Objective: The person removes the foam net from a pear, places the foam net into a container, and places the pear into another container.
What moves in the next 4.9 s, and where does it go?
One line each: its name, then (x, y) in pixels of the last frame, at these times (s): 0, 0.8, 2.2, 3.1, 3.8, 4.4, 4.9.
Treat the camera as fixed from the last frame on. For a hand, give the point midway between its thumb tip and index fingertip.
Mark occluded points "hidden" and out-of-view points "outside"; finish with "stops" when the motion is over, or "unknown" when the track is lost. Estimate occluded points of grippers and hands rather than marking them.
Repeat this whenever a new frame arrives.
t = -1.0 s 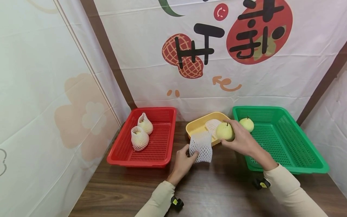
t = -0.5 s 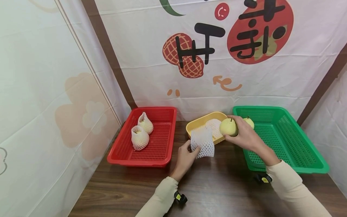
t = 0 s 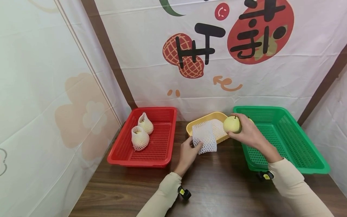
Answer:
yellow-green pear: (232, 125) (235, 120) (247, 113) (255, 114) (261, 117) (263, 122) (262, 126)
empty white foam net: (204, 138) (208, 130) (211, 123) (213, 121) (214, 123) (215, 125) (215, 126)
left hand: (194, 140) (198, 134) (203, 125) (205, 125) (206, 126) (207, 127) (206, 129)
right hand: (222, 123) (226, 118) (239, 111) (247, 111) (255, 115) (257, 120) (256, 124)

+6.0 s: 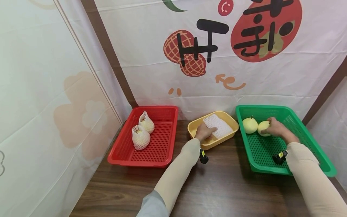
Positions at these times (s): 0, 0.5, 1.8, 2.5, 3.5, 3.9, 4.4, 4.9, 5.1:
left hand: (207, 130) (203, 130) (197, 124) (198, 122) (196, 123) (192, 123) (185, 123) (178, 122) (175, 123)
right hand: (258, 125) (259, 123) (260, 117) (254, 119) (241, 124) (233, 127) (224, 129) (214, 130) (210, 130)

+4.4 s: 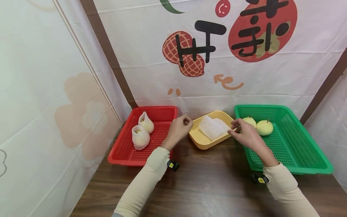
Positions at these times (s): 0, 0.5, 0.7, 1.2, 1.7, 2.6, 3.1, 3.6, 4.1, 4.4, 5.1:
left hand: (184, 123) (178, 122) (175, 122) (166, 122) (156, 123) (145, 123) (138, 121) (136, 123) (136, 124) (133, 123) (138, 134)
right hand: (222, 128) (213, 129) (209, 130) (200, 131) (191, 131) (177, 131) (172, 133) (168, 133) (166, 134) stops

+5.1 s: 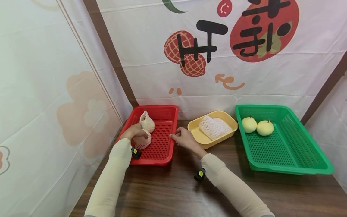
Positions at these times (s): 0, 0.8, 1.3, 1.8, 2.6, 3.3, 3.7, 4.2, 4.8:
pear wrapped in white foam net: (142, 139) (143, 139) (143, 139) (143, 139) (145, 138) (148, 135) (152, 134) (154, 134) (159, 132)
left hand: (139, 133) (140, 132) (140, 132) (139, 131) (142, 132) (146, 129) (149, 129) (152, 129) (156, 128)
right hand: (166, 134) (165, 134) (166, 134) (165, 134) (165, 134) (166, 134) (166, 133) (165, 131) (159, 132)

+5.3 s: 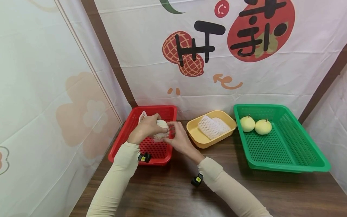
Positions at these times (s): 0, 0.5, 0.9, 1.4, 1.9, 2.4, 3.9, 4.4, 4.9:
pear wrapped in white foam net: (161, 130) (165, 127) (167, 125) (172, 122) (176, 121) (182, 121) (195, 125) (200, 128) (203, 132)
left hand: (157, 127) (159, 123) (162, 120) (167, 120) (170, 122) (173, 122) (186, 126) (192, 130) (195, 134)
right hand: (158, 131) (161, 129) (164, 127) (169, 124) (175, 123) (180, 123) (192, 127) (198, 131) (201, 135)

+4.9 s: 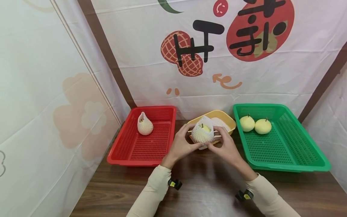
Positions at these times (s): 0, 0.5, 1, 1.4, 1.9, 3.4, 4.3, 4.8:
pear wrapped in white foam net: (203, 132) (205, 139) (206, 146) (207, 150) (208, 157) (207, 159) stops
left hand: (194, 135) (197, 139) (198, 147) (199, 151) (200, 156) (201, 157) stops
right hand: (201, 136) (203, 141) (204, 147) (204, 151) (205, 157) (203, 151) (201, 152) (201, 156)

